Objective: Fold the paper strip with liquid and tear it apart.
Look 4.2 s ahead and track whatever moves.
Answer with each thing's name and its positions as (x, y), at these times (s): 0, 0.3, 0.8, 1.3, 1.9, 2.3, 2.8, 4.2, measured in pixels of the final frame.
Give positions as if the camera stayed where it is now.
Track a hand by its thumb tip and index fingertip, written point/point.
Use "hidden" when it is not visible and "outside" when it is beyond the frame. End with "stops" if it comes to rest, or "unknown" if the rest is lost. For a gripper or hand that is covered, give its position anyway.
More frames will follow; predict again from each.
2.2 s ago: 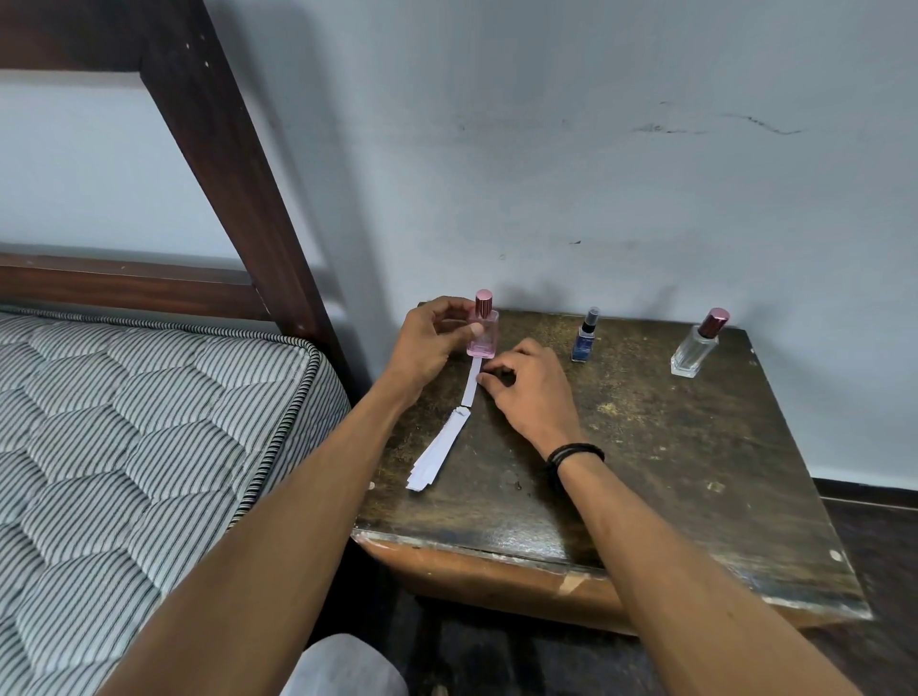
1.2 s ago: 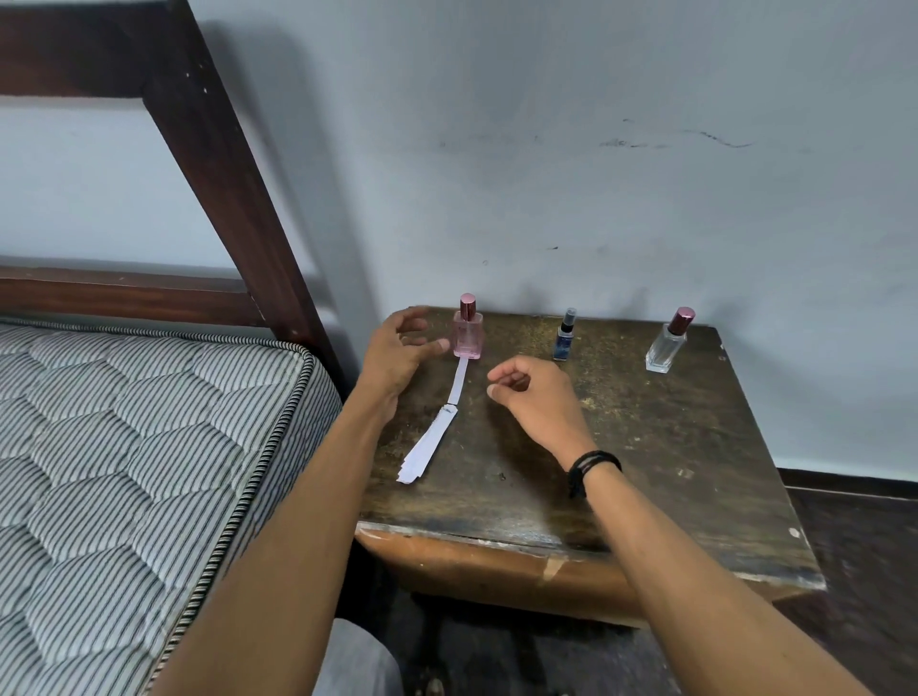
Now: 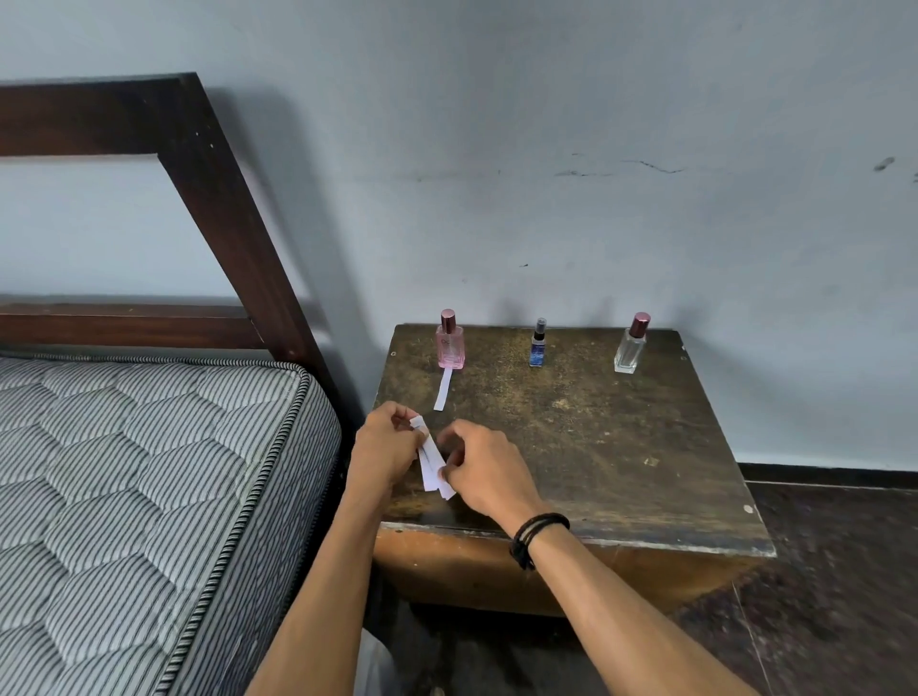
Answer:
bundle of white paper strips: (432, 458) (430, 456) (443, 442) (441, 435) (425, 449) (439, 438) (460, 421) (461, 431)
left hand: (422, 434)/(420, 423) (417, 427)/(414, 417) (439, 425)/(431, 400) (447, 433)/(443, 392) (443, 400)/(446, 394) (467, 419)/(468, 407) (467, 420)/(479, 412) (471, 417)/(478, 429)
right hand: (442, 467)/(438, 442) (437, 464)/(435, 436) (451, 464)/(450, 439) (468, 453)/(467, 425) (467, 416)/(464, 400) (475, 411)/(474, 390) (484, 412)/(480, 416) (497, 416)/(483, 420)

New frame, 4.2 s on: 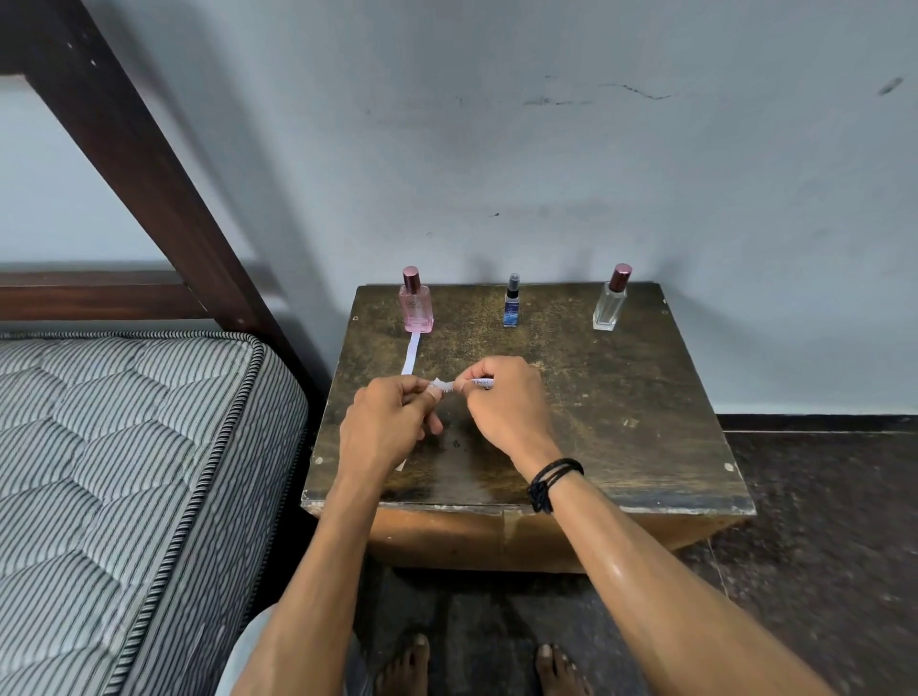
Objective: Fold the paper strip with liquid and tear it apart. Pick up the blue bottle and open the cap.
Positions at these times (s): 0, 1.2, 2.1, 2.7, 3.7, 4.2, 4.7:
bundle of white paper strips: (429, 400) (402, 433) stops
single white paper strip: (478, 383) (510, 374) (517, 427) stops
small blue spray bottle: (512, 307) (512, 307) (512, 307) (512, 307) (526, 413) stops
small clear bottle cap: (514, 280) (514, 280) (514, 280) (514, 280) (517, 369) (505, 387) (466, 355)
left hand: (439, 385)/(447, 398) (412, 379)/(405, 376) (501, 408)/(508, 383) (516, 426)/(517, 392) (505, 381)/(511, 363) (508, 383)/(509, 372) (467, 350)/(467, 352)
right hand: (468, 382)/(453, 388) (501, 369)/(498, 370) (531, 429)/(509, 405) (525, 330)/(535, 306) (509, 408)/(523, 380) (509, 418)/(519, 394) (510, 412)/(515, 381)

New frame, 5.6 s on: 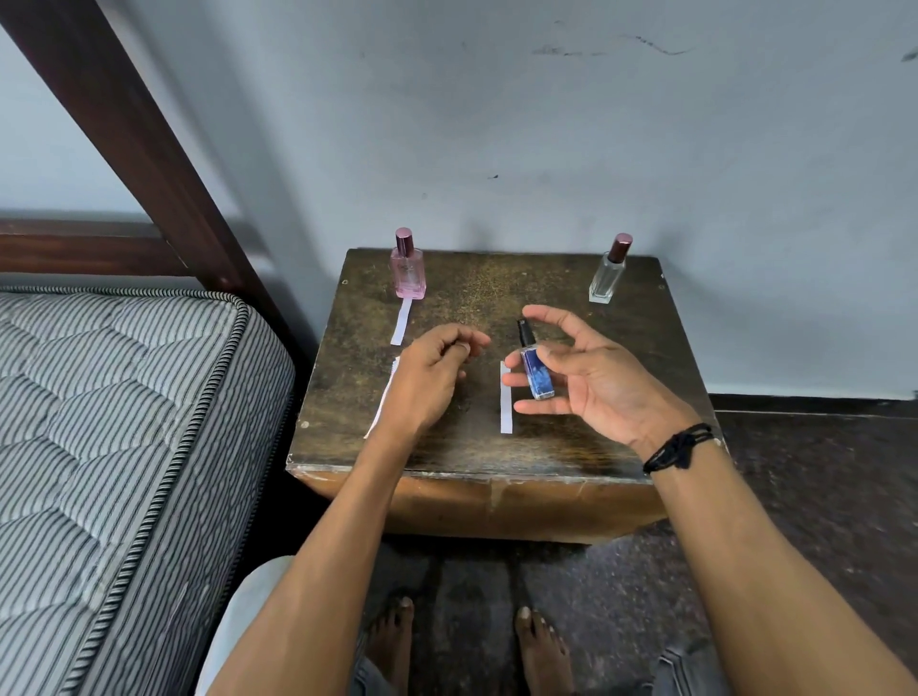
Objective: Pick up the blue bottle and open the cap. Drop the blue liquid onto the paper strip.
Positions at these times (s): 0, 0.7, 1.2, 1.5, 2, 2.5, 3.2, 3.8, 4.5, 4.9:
small blue spray bottle: (536, 367) (548, 390) (534, 396) (536, 395) (533, 399) (533, 399) (532, 399) (532, 398) (546, 391) (542, 387)
left hand: (458, 345)/(486, 343) (488, 385)/(505, 360) stops
right hand: (537, 357)/(519, 316) (528, 396)/(515, 353) (517, 404)/(501, 372) (516, 403)/(502, 370) (517, 409)/(500, 376) (518, 408)/(502, 374) (520, 411)/(503, 381) (518, 411)/(504, 384) (524, 393)/(514, 360) (522, 395)/(510, 362)

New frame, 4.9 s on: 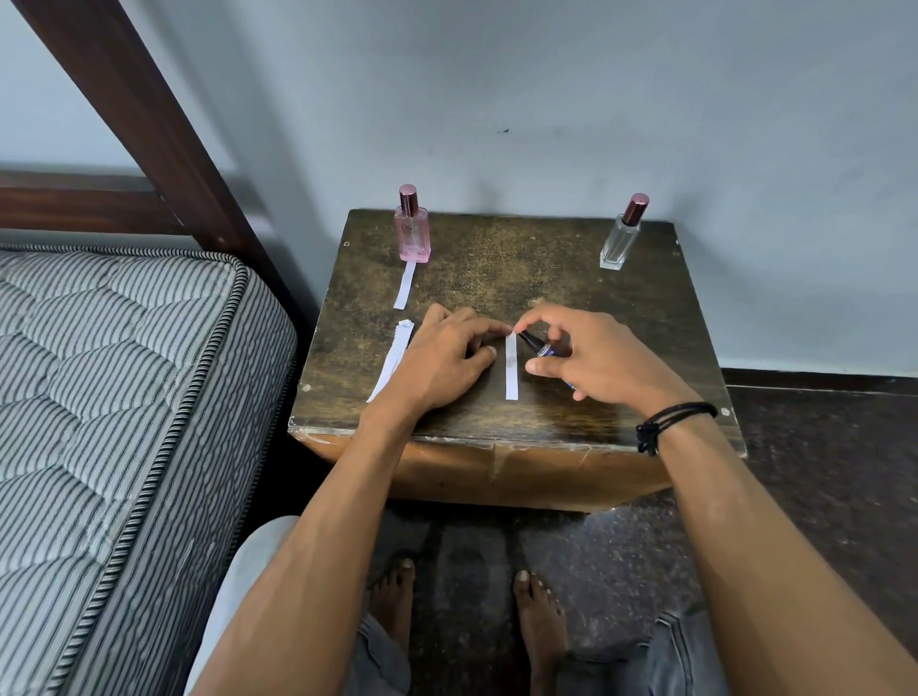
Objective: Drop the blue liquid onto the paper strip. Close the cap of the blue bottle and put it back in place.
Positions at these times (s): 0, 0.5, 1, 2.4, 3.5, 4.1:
left hand: (494, 345)/(513, 326) (494, 346)/(511, 322) (492, 345)/(509, 323) (492, 345)/(508, 323) (478, 296)/(485, 274) (498, 312)/(504, 295)
right hand: (529, 361)/(516, 327) (519, 358)/(506, 328) (518, 358)/(508, 334) (518, 359)/(507, 330) (520, 339)/(520, 313) (513, 343)/(507, 321)

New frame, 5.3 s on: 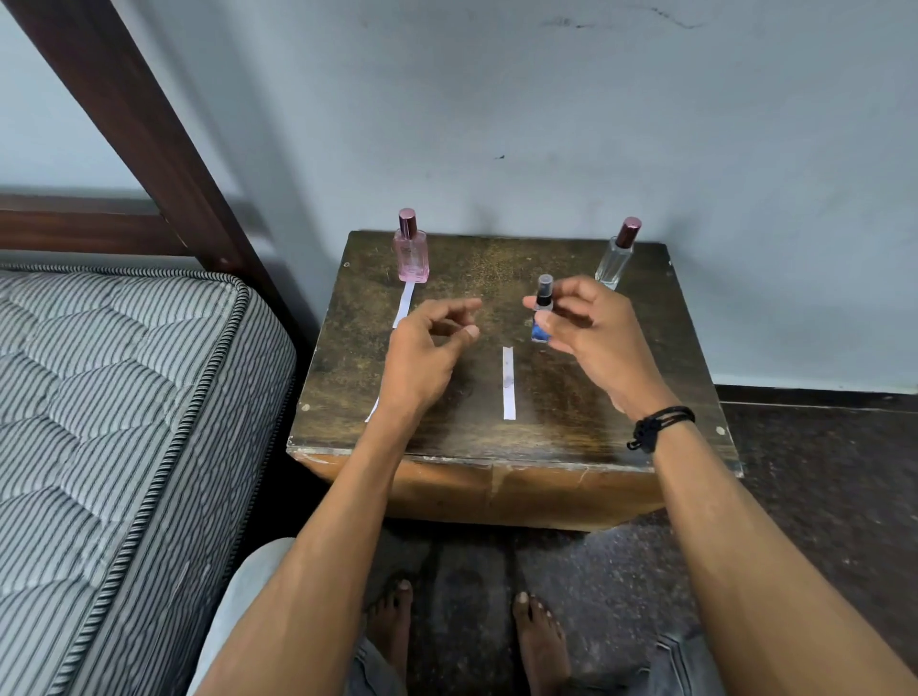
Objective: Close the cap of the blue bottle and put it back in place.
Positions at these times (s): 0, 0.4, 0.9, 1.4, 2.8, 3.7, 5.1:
single white paper strip: (508, 383) (508, 383) (508, 383) (514, 370) (503, 312) stops
small blue spray bottle: (542, 319) (524, 287) (507, 274) (524, 294) (513, 257) stops
small clear bottle cap: (545, 284) (533, 257) (512, 244) (540, 262) (519, 228) (512, 229) (512, 233)
left hand: (473, 331)/(479, 301) (467, 335)/(475, 325) (477, 348)/(487, 339) (490, 350)/(510, 335) (494, 289)/(498, 281) (495, 282)/(501, 278) (499, 283)/(502, 277)
right hand: (537, 316)/(538, 301) (527, 288)/(527, 272) (509, 274)/(509, 259) (525, 297)/(528, 283) (510, 260)/(511, 245) (509, 264)/(507, 244) (507, 281)/(507, 258)

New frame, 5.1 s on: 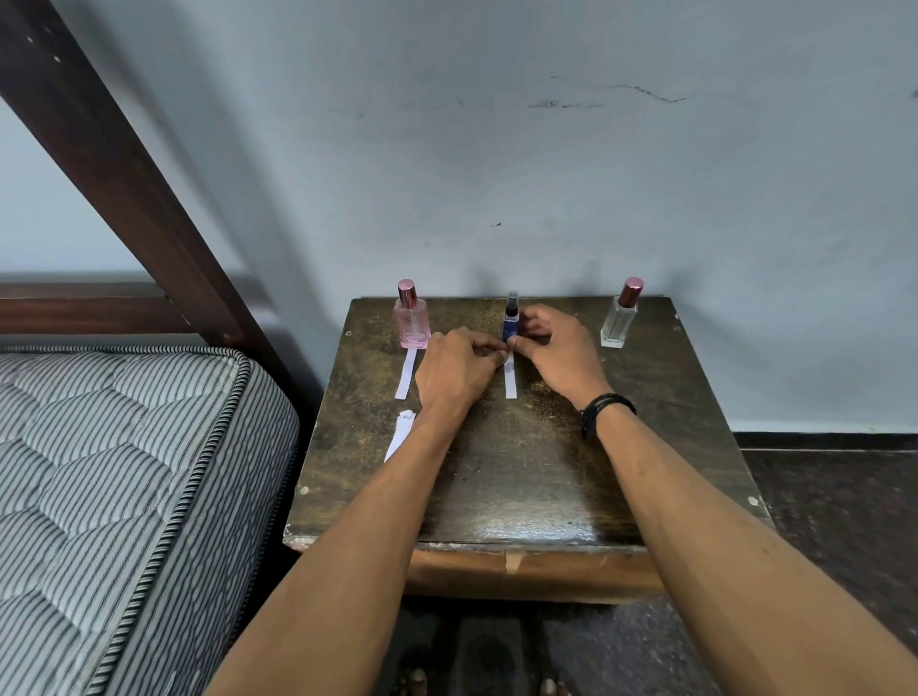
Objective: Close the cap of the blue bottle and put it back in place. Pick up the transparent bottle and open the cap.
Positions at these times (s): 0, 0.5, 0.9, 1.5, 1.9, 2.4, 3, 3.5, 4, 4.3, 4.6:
bundle of white paper strips: (399, 435) (399, 435) (399, 435) (399, 435) (399, 435) (374, 502) (386, 506) (375, 512) (363, 520) (371, 524) (374, 505)
left hand: (502, 346)/(505, 339) (502, 346)/(504, 341) (503, 347)/(505, 340) (503, 346)/(504, 340) (490, 369)/(499, 364) (413, 463)/(390, 440) (401, 479)/(394, 438) (435, 478)/(414, 438) (410, 445)/(409, 426) (411, 446)/(417, 430) (411, 438)/(411, 420)
right hand: (510, 344)/(509, 320) (511, 344)/(510, 318) (511, 349)/(511, 317) (512, 349)/(513, 313) (546, 347)/(541, 316) (477, 464)/(470, 460) (467, 459)/(466, 454) (417, 438)/(420, 431) (418, 449)/(422, 430) (417, 451)/(419, 432) (415, 464)/(421, 440)

